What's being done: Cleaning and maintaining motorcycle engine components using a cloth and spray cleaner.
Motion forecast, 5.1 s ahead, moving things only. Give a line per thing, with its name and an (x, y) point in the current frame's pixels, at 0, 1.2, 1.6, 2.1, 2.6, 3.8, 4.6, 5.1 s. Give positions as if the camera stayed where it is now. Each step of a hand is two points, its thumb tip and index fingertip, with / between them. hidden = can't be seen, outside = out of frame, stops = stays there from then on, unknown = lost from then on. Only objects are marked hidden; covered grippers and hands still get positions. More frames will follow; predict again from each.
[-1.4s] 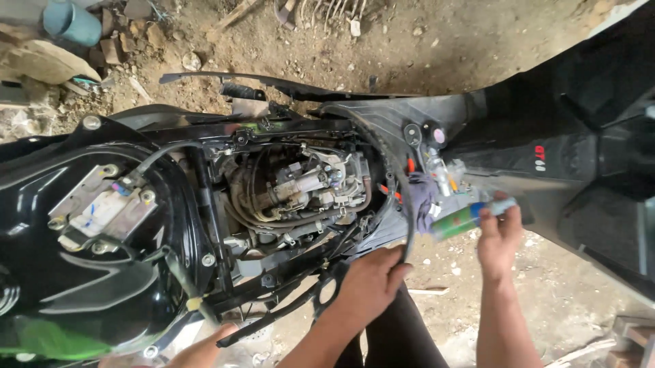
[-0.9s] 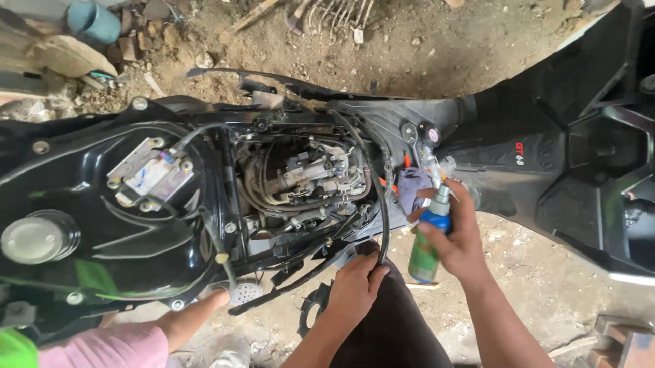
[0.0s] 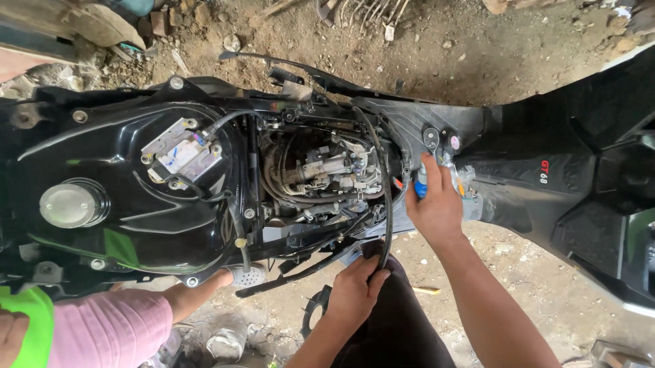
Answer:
blue and green spray bottle: (422, 184) (417, 202) (426, 250) (409, 298) (417, 285) (437, 256) (423, 338) (424, 312)
black hose with round plastic collar: (387, 189) (380, 188) (383, 202) (376, 208) (386, 208) (384, 188) (387, 218) (384, 217)
left hand: (384, 273)/(382, 259) (378, 263)/(381, 250) (381, 267)/(385, 256) (378, 274)/(377, 272) (392, 294)/(379, 281) (383, 268)/(379, 254) (395, 306)/(393, 306) (391, 317)/(391, 313)
right hand: (411, 184)/(422, 157) (406, 201)/(415, 175) (409, 249)/(425, 224) (389, 276)/(394, 231) (397, 268)/(389, 221) (425, 242)/(444, 204) (409, 329)/(421, 315) (410, 304)/(425, 290)

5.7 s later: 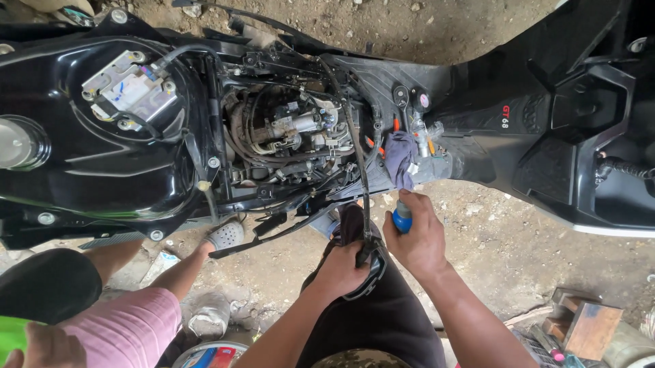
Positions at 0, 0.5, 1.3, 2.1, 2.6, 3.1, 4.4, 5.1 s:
blue and green spray bottle: (402, 219) (400, 210) (392, 207) (377, 163) (400, 241) (436, 213) (463, 166) (463, 166)
dark purple-grey cloth: (400, 156) (400, 156) (400, 156) (400, 156) (400, 156) (400, 156) (398, 152) (406, 216)
black hose with round plastic collar: (361, 164) (353, 161) (345, 161) (340, 158) (342, 161) (333, 158) (341, 155) (331, 159)
left hand: (365, 264)/(368, 250) (366, 264)/(364, 243) (362, 264)/(360, 236) (357, 263)/(353, 237) (358, 261)/(354, 232) (363, 252)/(353, 240) (351, 234)/(347, 221) (334, 247)/(333, 229)
right hand: (389, 213)/(401, 194) (386, 207)/(398, 187) (378, 203)/(394, 182) (365, 161)/(375, 136) (382, 240)/(398, 227) (438, 205)/(461, 190) (397, 148)/(405, 152) (418, 221)/(403, 222)

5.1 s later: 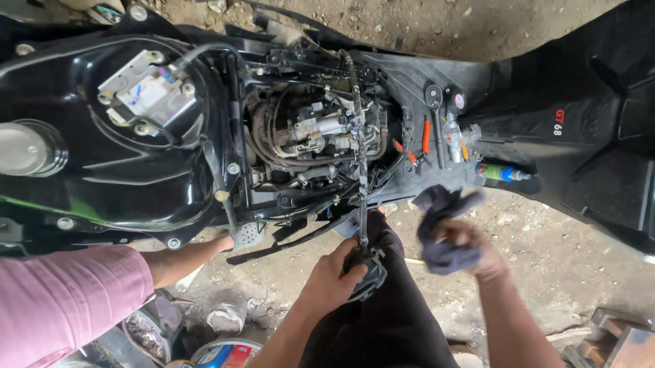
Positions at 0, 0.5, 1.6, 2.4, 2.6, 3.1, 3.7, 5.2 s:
dark purple-grey cloth: (443, 229) (397, 272) (440, 229) (368, 241) (369, 229) (370, 236) (359, 220) (367, 106)
black hose with round plastic collar: (362, 164) (352, 168) (351, 176) (379, 160) (380, 162) (382, 161) (372, 159) (383, 159)
left hand: (364, 261)/(362, 239) (358, 261)/(353, 246) (362, 247)/(362, 238) (366, 261)/(365, 266) (372, 262)/(371, 270) (370, 261)/(366, 269) (367, 261)/(362, 267) (394, 251)/(376, 256)
right hand: (457, 235)/(438, 234) (404, 267)/(395, 262) (415, 219)/(406, 208) (361, 242)/(358, 232) (361, 220)/(359, 212) (364, 227)/(364, 220) (362, 208)/(363, 204) (376, 87)/(386, 80)

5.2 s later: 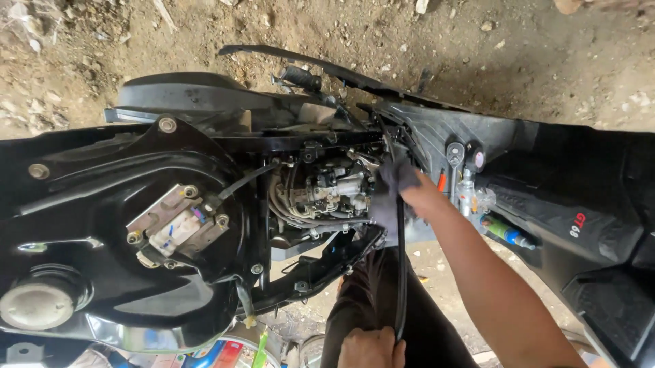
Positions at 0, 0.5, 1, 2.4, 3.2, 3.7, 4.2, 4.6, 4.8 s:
dark purple-grey cloth: (393, 194) (399, 160) (496, 174) (470, 140) (405, 168) (427, 108) (364, 106) (348, 124) (340, 121)
black hose with round plastic collar: (401, 245) (417, 230) (445, 196) (431, 202) (403, 227) (442, 193) (484, 156) (484, 139) (487, 141)
right hand: (402, 161)/(412, 148) (383, 123)/(385, 116) (423, 123)/(419, 110) (476, 150)/(479, 149) (404, 138)/(406, 130) (435, 149)/(431, 137) (368, 134)/(363, 117) (347, 158)/(341, 154) (333, 148)/(333, 157)

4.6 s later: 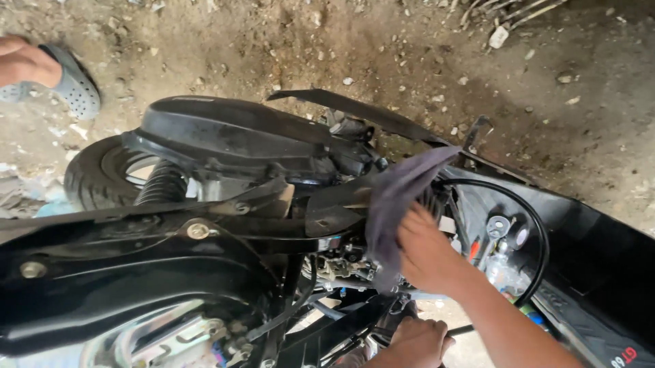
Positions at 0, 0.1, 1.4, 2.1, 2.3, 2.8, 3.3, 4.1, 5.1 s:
dark purple-grey cloth: (397, 199) (388, 195) (379, 209) (338, 199) (345, 145) (314, 158) (379, 123) (394, 157) (385, 157)
black hose with round plastic collar: (540, 230) (542, 233) (541, 241) (535, 252) (476, 350) (504, 318) (525, 293) (542, 252) (551, 304)
left hand: (452, 341)/(438, 339) (449, 342)/(434, 339) (450, 348)/(435, 346) (452, 358)/(440, 355) (451, 357)/(440, 349) outside/(423, 365) (441, 357)/(428, 354) (465, 357)/(452, 349) (476, 355)/(463, 349)
right hand: (388, 242)/(381, 230) (376, 231)/(370, 229) (364, 253)/(357, 253) (366, 227)/(342, 231) (346, 175)/(343, 199) (335, 157)/(329, 168) (400, 131)/(392, 130) (383, 181)/(402, 182) (407, 201)/(389, 192)

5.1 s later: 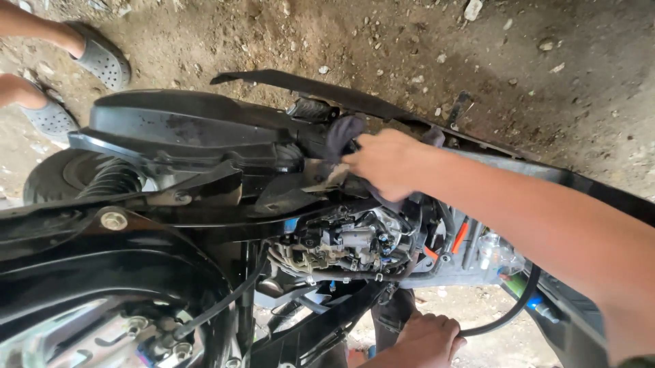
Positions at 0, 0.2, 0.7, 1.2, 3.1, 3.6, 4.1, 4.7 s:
dark purple-grey cloth: (350, 138) (396, 162) (373, 147) (411, 162) (465, 286) (437, 185) (438, 204) (428, 271)
black hose with round plastic collar: (533, 278) (541, 267) (535, 240) (531, 242) (525, 206) stops
left hand: (464, 341)/(452, 335) (467, 347)/(454, 342) (489, 357)/(473, 350) outside/(486, 361) (347, 356)/(347, 347) unknown
right hand: (376, 183)/(359, 176) (437, 194)/(410, 182) (358, 146)/(368, 161) (410, 212)/(384, 162) (512, 286)/(520, 279) (430, 198)/(445, 194) (429, 193)/(442, 191) (432, 275)/(445, 263)

